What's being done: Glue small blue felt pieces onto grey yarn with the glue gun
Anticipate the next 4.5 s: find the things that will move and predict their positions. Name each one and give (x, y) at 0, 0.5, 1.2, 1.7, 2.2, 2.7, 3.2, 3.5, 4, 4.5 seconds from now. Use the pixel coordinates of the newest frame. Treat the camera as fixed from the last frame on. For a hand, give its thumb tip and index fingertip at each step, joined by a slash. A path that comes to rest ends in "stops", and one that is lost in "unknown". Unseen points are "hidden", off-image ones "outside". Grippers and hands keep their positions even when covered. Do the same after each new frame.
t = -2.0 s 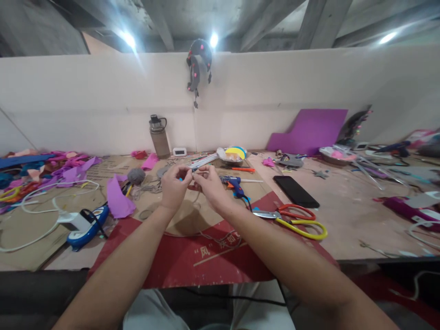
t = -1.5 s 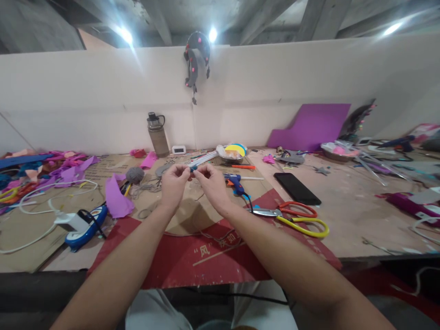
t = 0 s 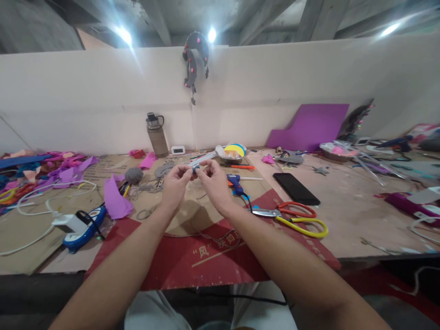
grey yarn with blue felt piece: (195, 171) (197, 172) (196, 175) (197, 176) (197, 177) (197, 179) (198, 178) (195, 177) (172, 168) (152, 169)
left hand: (193, 170)/(191, 171) (196, 170)/(196, 170) (195, 174)/(194, 177) (196, 173)/(195, 177) (197, 176)/(197, 177) (197, 176)/(196, 179) (198, 177)/(197, 179) (194, 175)/(193, 178) (169, 167)/(170, 169) unknown
right hand: (198, 169)/(199, 167) (201, 170)/(200, 174) (199, 174)/(199, 179) (201, 173)/(201, 177) (200, 174)/(201, 179) (200, 174)/(199, 178) (201, 174)/(202, 179) (198, 175)/(199, 178) (197, 169)/(200, 175) (216, 167)/(217, 176)

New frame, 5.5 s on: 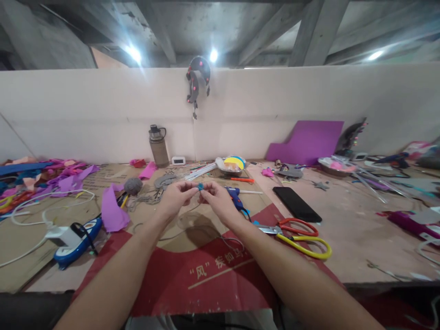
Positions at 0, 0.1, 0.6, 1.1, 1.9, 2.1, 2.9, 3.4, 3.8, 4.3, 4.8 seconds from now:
blue hot glue gun: (234, 193) (234, 193) (234, 193) (234, 193) (226, 195) (227, 193) (218, 182) (216, 184) stops
grey yarn with blue felt piece: (200, 187) (200, 186) (200, 190) (195, 185) (184, 178) (186, 179) (188, 180) stops
left hand: (200, 187)/(199, 188) (199, 188)/(198, 188) (199, 188)/(197, 189) (194, 184)/(193, 185) (183, 178)/(181, 178) (186, 179)/(183, 179) (190, 181)/(186, 182) stops
right hand: (199, 190)/(201, 188) (201, 189)/(202, 187) (205, 189)/(206, 190) (200, 197)/(199, 204) (226, 196)/(229, 196) (227, 198)/(230, 198) (216, 195)/(213, 188) stops

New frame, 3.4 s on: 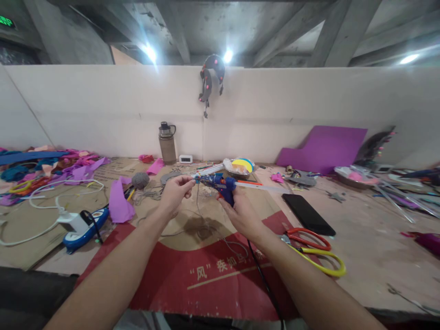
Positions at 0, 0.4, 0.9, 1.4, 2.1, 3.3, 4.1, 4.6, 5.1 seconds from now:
blue hot glue gun: (224, 184) (224, 185) (223, 186) (223, 185) (224, 185) (224, 186) (243, 201) stops
right hand: (220, 196)/(219, 184) (221, 196)/(219, 184) (220, 198)/(217, 185) (220, 198)/(218, 187) (221, 198)/(219, 186) (221, 199)/(219, 187) (201, 192)/(207, 179) (207, 186)/(205, 187) (208, 183)/(209, 187)

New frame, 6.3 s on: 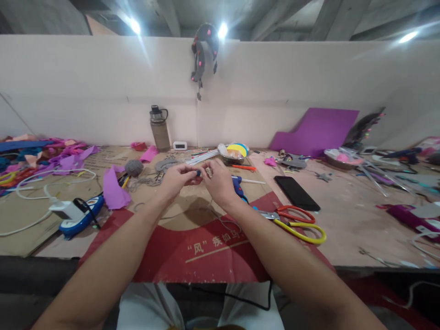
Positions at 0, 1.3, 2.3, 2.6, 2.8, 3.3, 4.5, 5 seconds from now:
grey yarn with blue felt piece: (199, 172) (196, 172) (197, 176) (194, 172) (194, 172) (190, 166) (191, 170) (192, 171)
left hand: (200, 172)/(199, 171) (197, 170)/(195, 172) (198, 175)/(198, 176) (194, 169)/(193, 171) (194, 168)/(194, 171) (190, 164)/(189, 166) (193, 168)/(190, 170) (194, 168)/(191, 170)
right hand: (203, 168)/(202, 170) (200, 172)/(201, 174) (201, 175)/(200, 175) (199, 175)/(200, 178) (198, 176)/(200, 180) (223, 170)/(226, 167) (294, 188)/(298, 194) (302, 194)/(302, 194)

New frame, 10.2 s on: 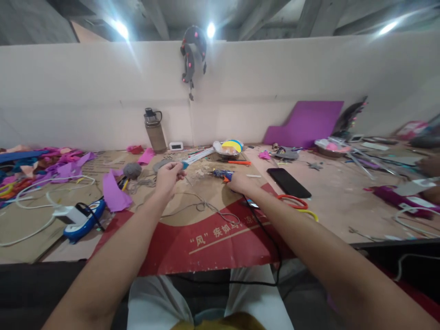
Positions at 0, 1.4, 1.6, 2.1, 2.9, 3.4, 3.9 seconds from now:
blue hot glue gun: (225, 175) (209, 167) (208, 166) (208, 167) (225, 170) (231, 176) (231, 176)
right hand: (227, 183)/(229, 184) (211, 178)/(208, 169) (211, 178)/(208, 167) (210, 179)/(207, 171) (224, 176)/(231, 177) (189, 169)/(196, 163) (195, 164)/(198, 170)

